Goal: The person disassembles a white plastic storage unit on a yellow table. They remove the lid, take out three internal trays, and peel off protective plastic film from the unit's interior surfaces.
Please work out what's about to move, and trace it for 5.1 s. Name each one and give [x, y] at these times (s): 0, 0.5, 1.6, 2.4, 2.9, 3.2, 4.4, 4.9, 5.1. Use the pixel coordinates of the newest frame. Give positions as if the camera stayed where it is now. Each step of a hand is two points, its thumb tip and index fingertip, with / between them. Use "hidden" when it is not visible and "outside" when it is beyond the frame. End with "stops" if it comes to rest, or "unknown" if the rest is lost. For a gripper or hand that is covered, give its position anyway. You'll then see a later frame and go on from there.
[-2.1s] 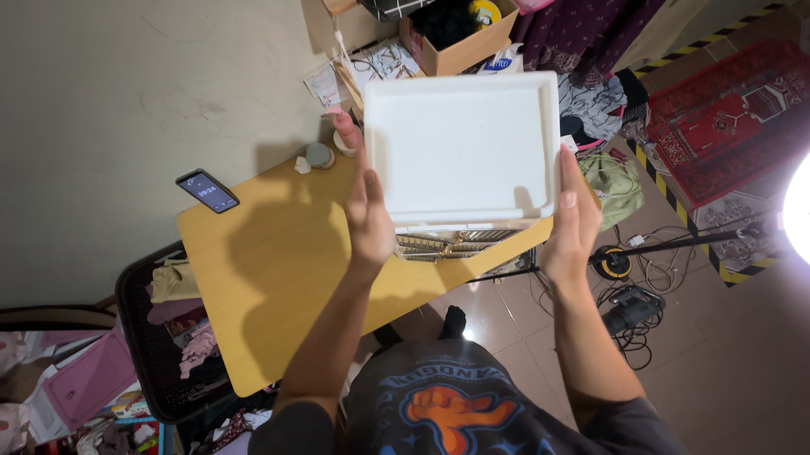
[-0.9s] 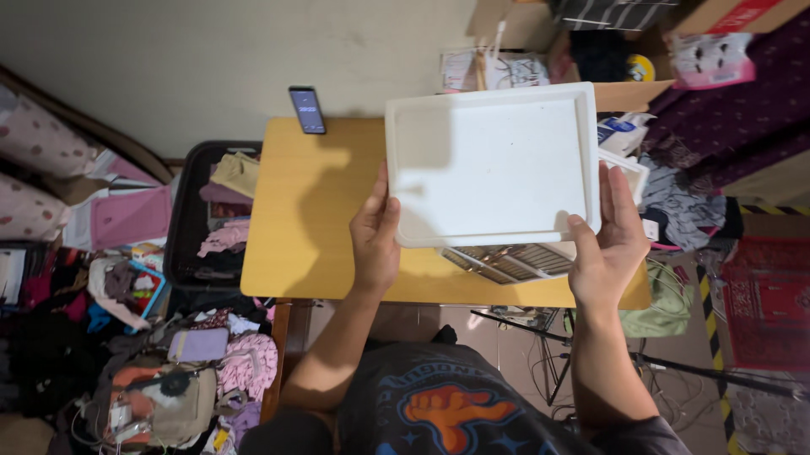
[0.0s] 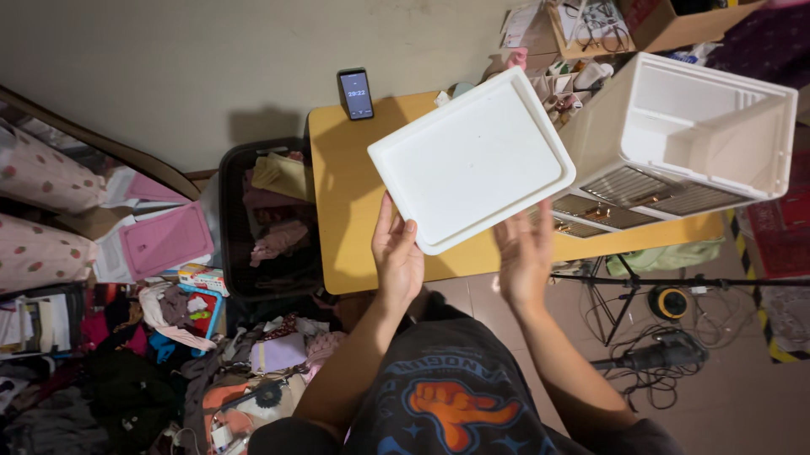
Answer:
white plastic lid: [472, 161] [407, 154] [363, 203] [359, 202] [351, 211] stops
white plastic storage unit: [671, 152] [671, 152] [671, 152] [671, 152] [671, 152] [671, 152] [671, 152] [602, 194] [603, 197]
ribbed translucent door panel: [696, 198] [696, 198] [696, 198] [696, 198] [696, 198] [696, 198] [696, 198] [728, 261] [733, 264]
ribbed translucent door panel: [623, 186] [623, 186] [623, 186] [623, 186] [623, 186] [623, 186] [623, 186] [608, 233] [610, 236]
left hand: [413, 221]/[395, 188] [359, 220]/[344, 202] [344, 225]/[336, 213] [340, 217]/[325, 206] [363, 197]/[356, 181] [410, 192]/[409, 169] [602, 234]/[574, 177] [621, 234]/[602, 178] [620, 235]/[603, 181]
right hand: [519, 227]/[546, 197] [433, 204]/[453, 171] [396, 211]/[398, 194] [390, 218]/[403, 196] [409, 219]/[428, 204] [441, 221]/[464, 205] [656, 259]/[749, 272] [644, 244]/[757, 270] [646, 248]/[756, 274]

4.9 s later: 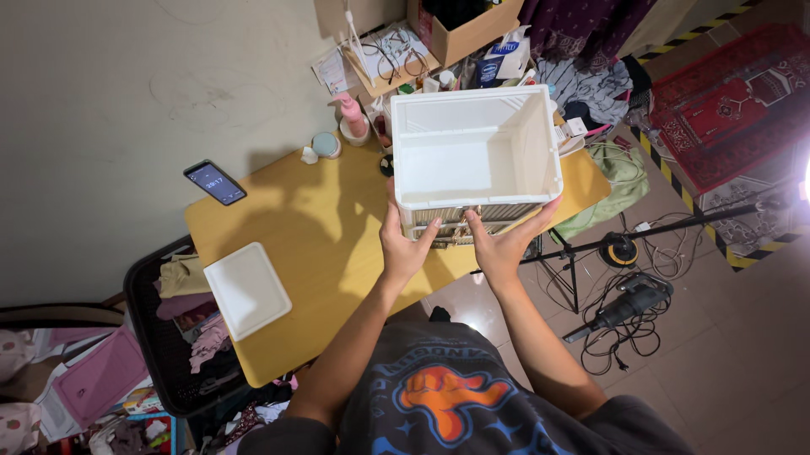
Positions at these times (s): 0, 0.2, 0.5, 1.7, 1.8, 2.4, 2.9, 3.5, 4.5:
white plastic storage unit: [473, 162] [475, 163] [474, 166] [424, 184] [419, 189] [440, 223] [452, 235] stops
ribbed translucent door panel: [504, 212] [508, 214] [507, 217] [455, 189] [442, 184] [378, 196] [374, 211] [374, 216] [373, 217]
ribbed translucent door panel: [438, 216] [441, 218] [442, 221] [401, 232] [396, 231] [370, 244] [372, 252] stops
left hand: [437, 217]/[395, 176] [437, 217]/[397, 178] [438, 221]/[415, 192] [399, 252]/[398, 240] [396, 252]/[397, 242] [380, 265]/[389, 262] [382, 268]/[396, 267] [383, 265]/[407, 268] [353, 245]/[341, 239]
right hand: [470, 213]/[559, 198] [473, 216]/[561, 201] [479, 226]/[559, 204] [482, 191]/[494, 164] [472, 186]/[482, 159] [397, 186]/[407, 165] [389, 200]/[401, 182] [390, 209]/[399, 189] [514, 227]/[553, 213]

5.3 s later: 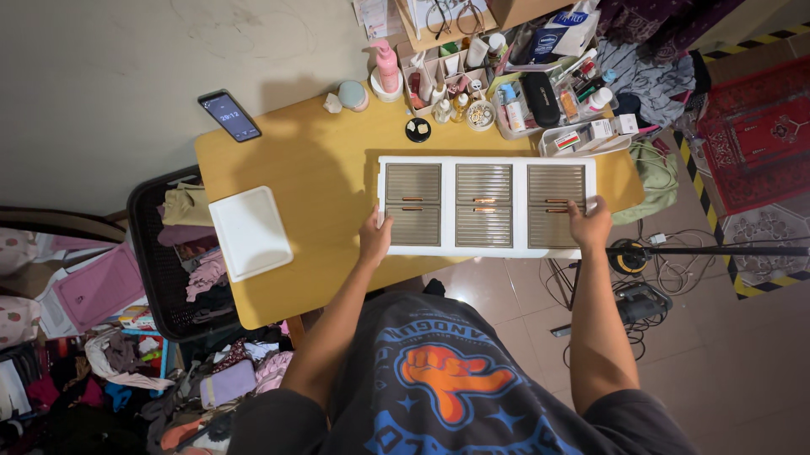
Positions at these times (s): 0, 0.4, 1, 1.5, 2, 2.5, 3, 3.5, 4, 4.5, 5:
white plastic storage unit: [485, 206] [491, 207] [499, 209] [504, 213] stops
ribbed translucent door panel: [413, 182] [417, 183] [420, 180] [424, 186] [422, 181] [420, 177] [426, 182] stops
left hand: [391, 216]/[378, 203] [391, 215]/[382, 204] [386, 190]/[388, 187] [391, 174]/[399, 178] [394, 171]/[401, 179] [393, 171]/[403, 178] [394, 174]/[401, 180] stops
right hand: [567, 200]/[587, 201] [539, 197]/[570, 177] [419, 202]/[420, 188] [420, 201]/[421, 195] [420, 184]/[424, 182] [414, 185]/[425, 170] [408, 183]/[403, 167] [399, 184]/[399, 171] stops

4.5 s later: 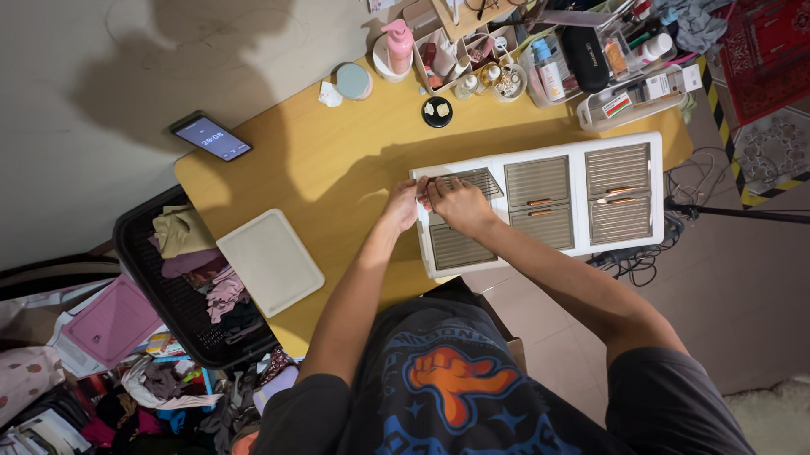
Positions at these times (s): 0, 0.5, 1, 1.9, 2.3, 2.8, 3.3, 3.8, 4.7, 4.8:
ribbed translucent door panel: [466, 186] [465, 185] [468, 185] [424, 206] [416, 181] [397, 135] [385, 118] stops
left hand: [425, 176]/[426, 187] [425, 177]/[426, 187] [408, 170]/[429, 182] [378, 212]/[401, 206] [368, 189]/[382, 179] [373, 159]/[363, 144] [368, 132]/[356, 113] [362, 130]/[335, 115] [422, 220]/[425, 209] [428, 225]/[431, 214]
right hand: [442, 202]/[436, 183] [441, 201]/[436, 183] [454, 200]/[443, 177] [444, 233]/[457, 201] [436, 183]/[442, 159] [417, 129]/[420, 122] [403, 120]/[397, 104] [398, 128]/[397, 101] [465, 237]/[488, 201] [475, 245]/[500, 207]

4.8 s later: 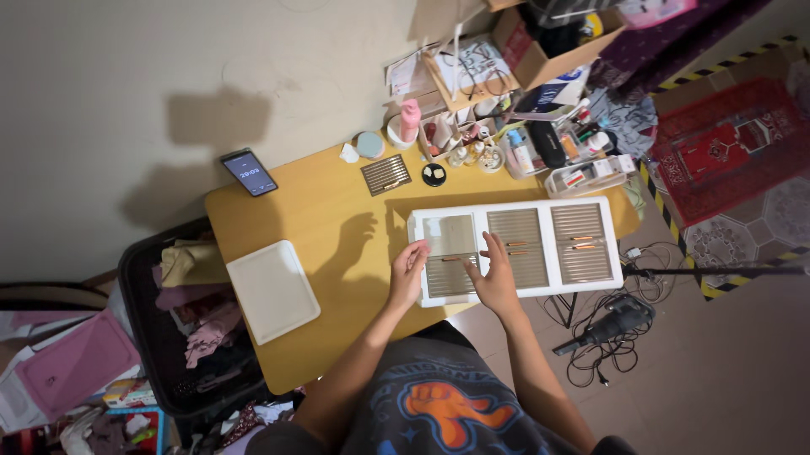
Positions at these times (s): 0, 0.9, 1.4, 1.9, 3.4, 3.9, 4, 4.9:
ribbed translucent door panel: [452, 276] [452, 276] [452, 276] [452, 276] [468, 279] stops
left hand: [425, 252]/[427, 245] [461, 299]/[464, 292] [448, 273]/[452, 270] [448, 282]/[443, 266] [433, 294]/[438, 286] stops
right hand: [465, 264]/[486, 233] [519, 321]/[535, 284] [497, 302]/[514, 268] [458, 302]/[476, 271] [471, 284]/[479, 283] stops

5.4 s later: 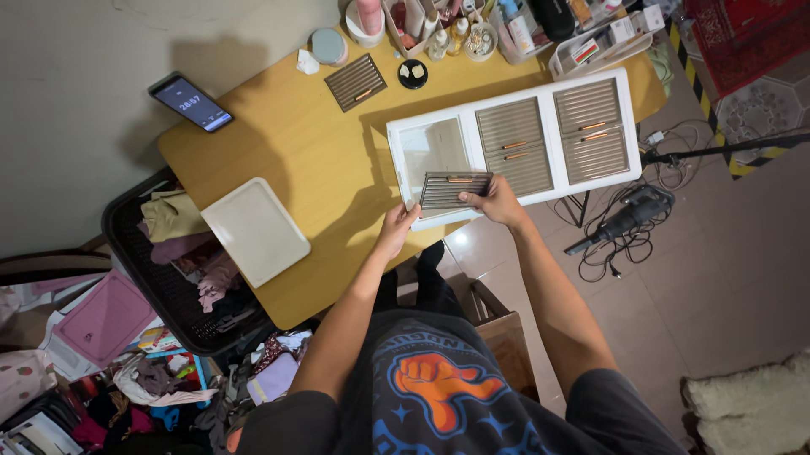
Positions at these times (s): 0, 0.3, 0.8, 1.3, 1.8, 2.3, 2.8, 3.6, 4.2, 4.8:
white plastic storage unit: [513, 148] [515, 151] [501, 159] [505, 169] stops
ribbed translucent door panel: [456, 191] [450, 192] [444, 184] [447, 195] [432, 171] [399, 134] [371, 102] [366, 96] stops
left hand: [417, 207]/[419, 215] [410, 204]/[421, 216] [395, 202]/[407, 207] [399, 200]/[403, 190] [404, 196]/[397, 174] [378, 166]/[365, 142] [357, 135]/[348, 115] [353, 122]/[342, 104] [359, 133]/[346, 120] [400, 184]/[390, 169]
right hand: [459, 195]/[462, 195] [454, 197]/[454, 191] [453, 193]/[454, 195] [473, 192]/[471, 193] [472, 171]/[472, 154] [431, 142]/[434, 118] [394, 107]/[395, 83] [382, 111]/[387, 82] [400, 113]/[412, 70] [443, 180]/[459, 151]

